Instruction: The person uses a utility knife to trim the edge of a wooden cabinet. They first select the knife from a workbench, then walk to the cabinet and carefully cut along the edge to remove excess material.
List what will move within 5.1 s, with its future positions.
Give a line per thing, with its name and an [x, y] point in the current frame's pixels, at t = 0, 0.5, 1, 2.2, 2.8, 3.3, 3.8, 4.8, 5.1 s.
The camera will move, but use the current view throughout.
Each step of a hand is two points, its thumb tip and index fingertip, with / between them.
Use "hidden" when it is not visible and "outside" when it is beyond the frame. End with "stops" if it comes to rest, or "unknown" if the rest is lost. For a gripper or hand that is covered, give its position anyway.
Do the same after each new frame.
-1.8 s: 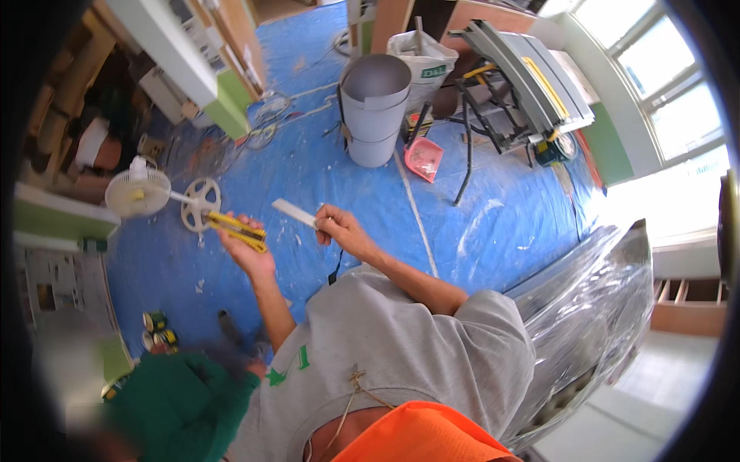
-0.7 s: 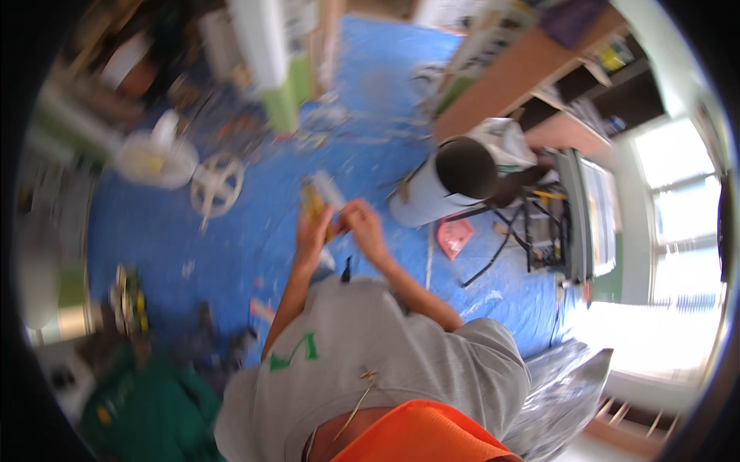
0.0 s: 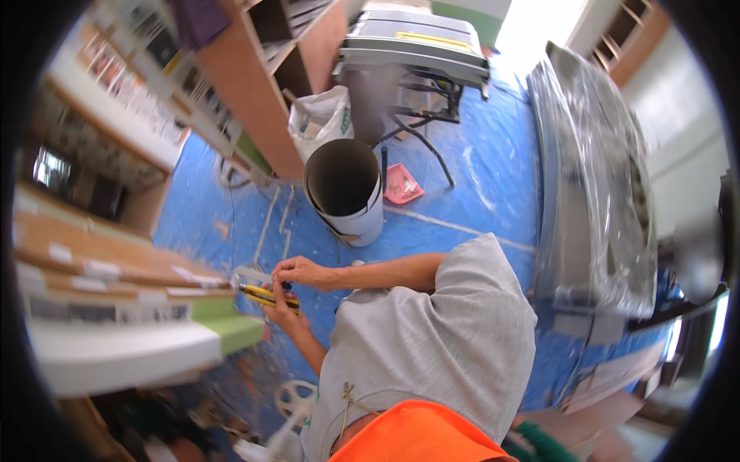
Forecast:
yellow utility knife with black grip: [269, 298] [297, 213] [301, 234] [151, 242] [141, 249] [137, 224] [119, 182] [142, 87] [160, 70]
long snap-off knife blade: [257, 276] [304, 198] [309, 227] [146, 234] [132, 245] [121, 204] [116, 174] [142, 82] [161, 67]
left hand: [275, 283]/[265, 281] [307, 212]/[305, 202] [327, 245]/[326, 232] [168, 234]/[167, 233] [146, 235]/[146, 242] [144, 221]/[144, 225] [126, 180]/[125, 181] [145, 91]/[147, 89] [162, 77]/[165, 75]
right hand: [276, 279]/[274, 283] [318, 216]/[316, 210] [418, 259]/[427, 245] [66, 232]/[58, 231] [72, 180]/[73, 184] [110, 180]/[110, 180] [128, 162]/[130, 160] [147, 84]/[152, 83] [165, 76]/[167, 77]

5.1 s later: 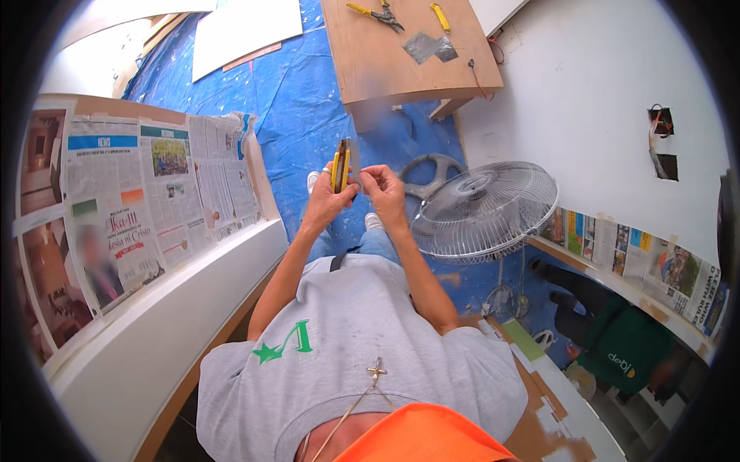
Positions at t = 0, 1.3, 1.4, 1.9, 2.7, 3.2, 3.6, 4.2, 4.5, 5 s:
yellow utility knife with black grip: [341, 167] [377, 49] [378, 48] [384, 21] outside stops
long snap-off knife blade: [354, 159] [405, 55] stops
bright yellow utility knife: [441, 16] [440, 14] [441, 14] [437, 0] outside outside outside outside outside outside
left hand: [361, 185]/[353, 171] [374, 59]/[369, 55] [374, 57]/[369, 54] [382, 27]/[383, 28] outside outside outside outside outside outside
right hand: [363, 174]/[362, 173] [442, 30]/[449, 30] [442, 30]/[449, 31] [432, 18]/[432, 19] [431, 7]/[430, 10] outside outside outside outside outside/[377, 6]

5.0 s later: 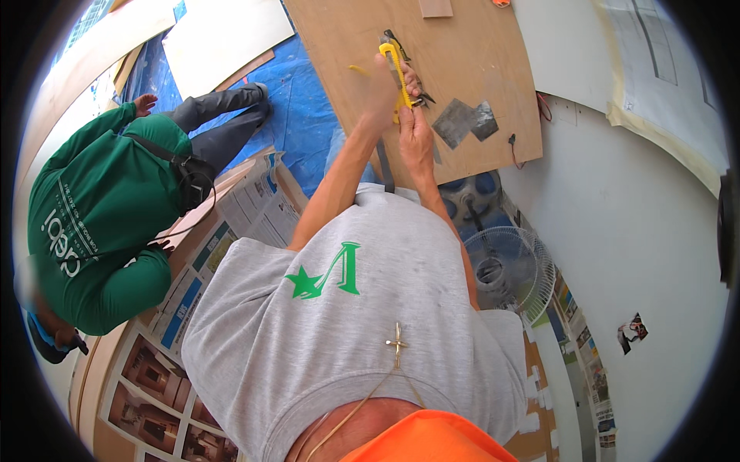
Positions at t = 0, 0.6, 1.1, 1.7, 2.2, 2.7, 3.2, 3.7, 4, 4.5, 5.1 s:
bright yellow utility knife: [397, 76] [361, 42] [379, 61] [379, 70] [371, 77] [382, 71] [337, 97] [338, 123] [345, 121] [363, 107] [361, 109]
left hand: [375, 52]/[404, 72] [335, 26]/[371, 38] [356, 37]/[388, 51] [354, 50]/[385, 64] [350, 58]/[379, 70] [362, 46]/[393, 63] [319, 76]/[346, 83] [320, 103]/[343, 112] [330, 102]/[352, 113] [362, 97]/[370, 105] [408, 131]/[394, 119]
right hand: [405, 117]/[400, 118] [381, 80]/[378, 92] [391, 98]/[387, 110] [389, 111]/[386, 116] [379, 119]/[380, 119] [407, 123]/[391, 125] [400, 130]/[398, 133] [390, 113]/[407, 121] [402, 119]/[415, 118] [412, 111]/[421, 108] [423, 150]/[424, 153]

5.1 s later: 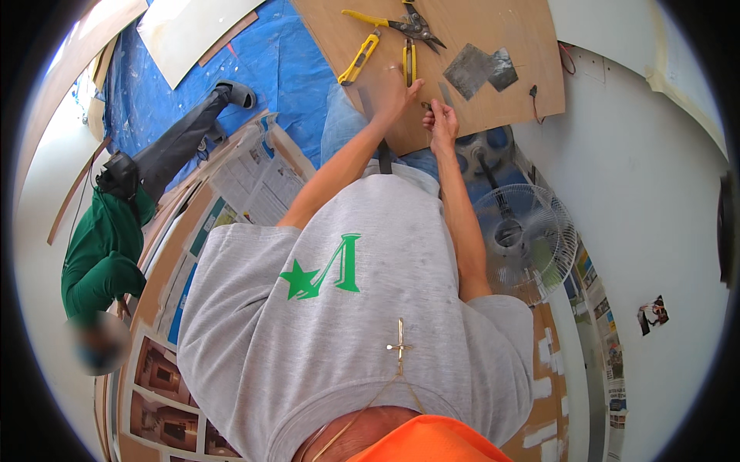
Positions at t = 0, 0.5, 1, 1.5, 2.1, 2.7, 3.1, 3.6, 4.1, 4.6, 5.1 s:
yellow utility knife with black grip: [409, 62] [414, 72] [419, 86] [418, 87] [409, 90] [383, 78] [355, 60] [383, 41] [492, 10] [478, 11] [478, 11]
left hand: [415, 82]/[398, 69] [419, 80]/[411, 68] [425, 92]/[416, 79] [406, 78]/[431, 92] [397, 79]/[426, 95] [372, 72]/[398, 75] [348, 60]/[360, 56] [354, 52]/[364, 47] [352, 67]/[356, 67] [354, 78]/[358, 76] [210, 194]/[216, 172]
right hand: [434, 102]/[435, 105] [442, 111]/[439, 115] [444, 111]/[441, 115] [436, 118]/[434, 115] [427, 116]/[426, 112] [407, 109]/[397, 102] [379, 87]/[370, 86] [408, 56]/[394, 62] [499, 22]/[483, 27] [465, 41]/[472, 35] [402, 85]/[407, 69]

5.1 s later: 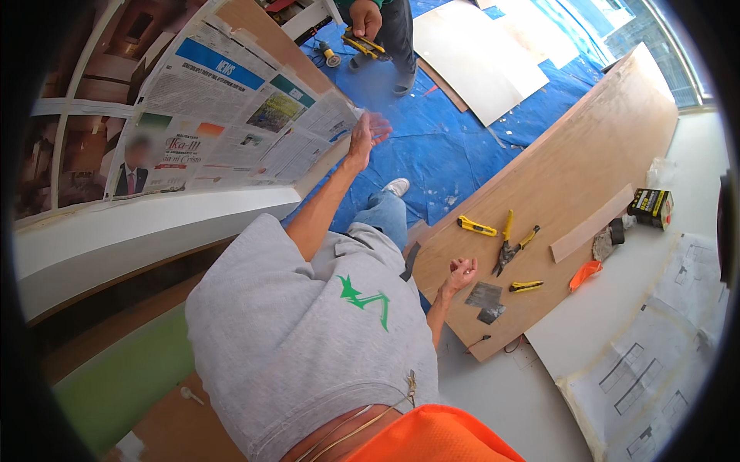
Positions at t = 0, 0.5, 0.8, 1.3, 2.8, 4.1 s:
worn black and yellow utility knife: [363, 44] [368, 73] [370, 111] [421, 184] [465, 230] [467, 246]
left hand: [367, 114]/[383, 118] [366, 69]/[371, 72] [367, 113]/[369, 111] [412, 178]/[413, 177] [463, 225]/[464, 239] [475, 238]/[476, 253]
right hand: [468, 261]/[474, 258] [467, 232]/[474, 231] [464, 188]/[472, 184] [449, 183]/[456, 165] [448, 254]/[454, 252] [448, 273]/[444, 270]

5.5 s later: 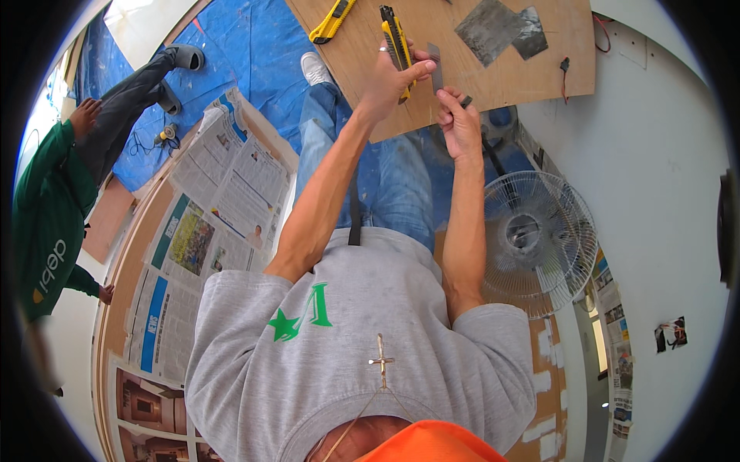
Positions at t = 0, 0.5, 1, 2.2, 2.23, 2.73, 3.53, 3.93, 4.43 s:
long snap-off knife blade: [436, 68] [400, 56] [399, 55] [369, 52] [369, 53] [395, 67] [392, 81] [373, 70] [366, 67]
worn black and yellow utility knife: [397, 49] [364, 33] [354, 35] [326, 45] [326, 45] [329, 42] [335, 47] [348, 56] [340, 52]
left hand: [429, 63]/[412, 45] [406, 55]/[385, 44] [398, 53]/[371, 40] [375, 51]/[343, 43] [374, 51]/[342, 43] [303, 38]/[338, 27] [307, 41]/[348, 33] [324, 48]/[357, 43] [313, 46]/[349, 38]
right hand: [442, 94]/[444, 92] [440, 101]/[441, 77] [423, 94]/[431, 69] [400, 77]/[410, 65] [400, 76]/[411, 65] [421, 86]/[434, 86] [418, 95]/[430, 92] [404, 87]/[420, 81] [405, 97]/[415, 80]

